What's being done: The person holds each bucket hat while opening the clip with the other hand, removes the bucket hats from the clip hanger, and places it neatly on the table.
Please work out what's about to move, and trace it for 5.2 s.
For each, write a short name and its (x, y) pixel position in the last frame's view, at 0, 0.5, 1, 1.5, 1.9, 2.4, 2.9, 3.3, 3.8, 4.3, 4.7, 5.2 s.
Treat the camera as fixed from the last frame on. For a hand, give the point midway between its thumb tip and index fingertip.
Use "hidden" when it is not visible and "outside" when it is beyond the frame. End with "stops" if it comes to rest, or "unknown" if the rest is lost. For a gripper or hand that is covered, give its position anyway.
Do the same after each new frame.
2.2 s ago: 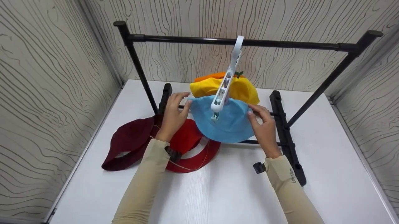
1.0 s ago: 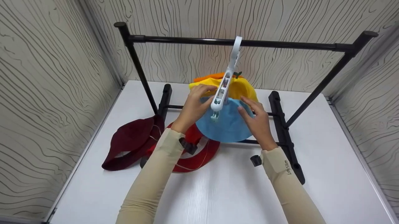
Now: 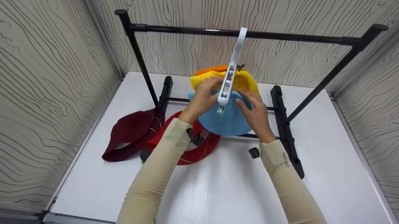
light blue bucket hat: (224, 116) (225, 117) (225, 117) (224, 118) (225, 119) (225, 120) (225, 121) (225, 121) (225, 123) (227, 124) (227, 126) (230, 129)
right hand: (242, 100) (241, 100) (240, 99) (240, 100) (240, 100) (239, 101) (239, 102) (239, 103) (241, 107) (243, 109) (244, 112) (246, 116)

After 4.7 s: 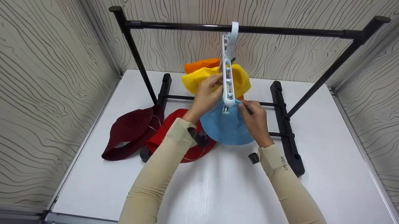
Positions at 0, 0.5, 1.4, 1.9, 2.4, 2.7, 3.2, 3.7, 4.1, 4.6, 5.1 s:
light blue bucket hat: (227, 123) (230, 126) (233, 130) (234, 133) (236, 133) (236, 132) (237, 132) (238, 134) (238, 135) (239, 137) (240, 141)
left hand: (232, 85) (232, 85) (229, 90) (221, 98) (215, 105) (214, 108) (210, 111) (210, 112) (209, 113) (208, 115) (207, 119)
right hand: (243, 108) (245, 113) (251, 119) (253, 122) (255, 121) (255, 120) (256, 119) (258, 119) (259, 120) (260, 123) (260, 126)

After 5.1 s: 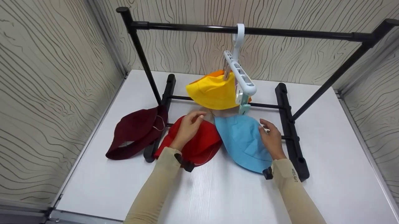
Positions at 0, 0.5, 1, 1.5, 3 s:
left hand: (210, 120) (209, 118) (208, 108) (209, 94) (229, 75)
right hand: (265, 128) (265, 126) (264, 120) (261, 112) (248, 84)

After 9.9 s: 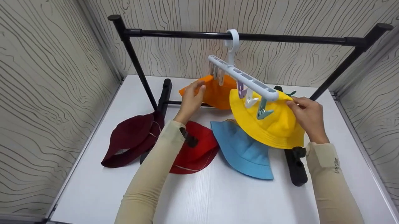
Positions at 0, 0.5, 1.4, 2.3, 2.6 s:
yellow bucket hat: (267, 119) (281, 129) (291, 144) (296, 154) (297, 157)
left hand: (210, 89) (207, 93) (205, 99) (204, 104) (204, 105)
right hand: (292, 104) (306, 115) (315, 131) (320, 145) (319, 150)

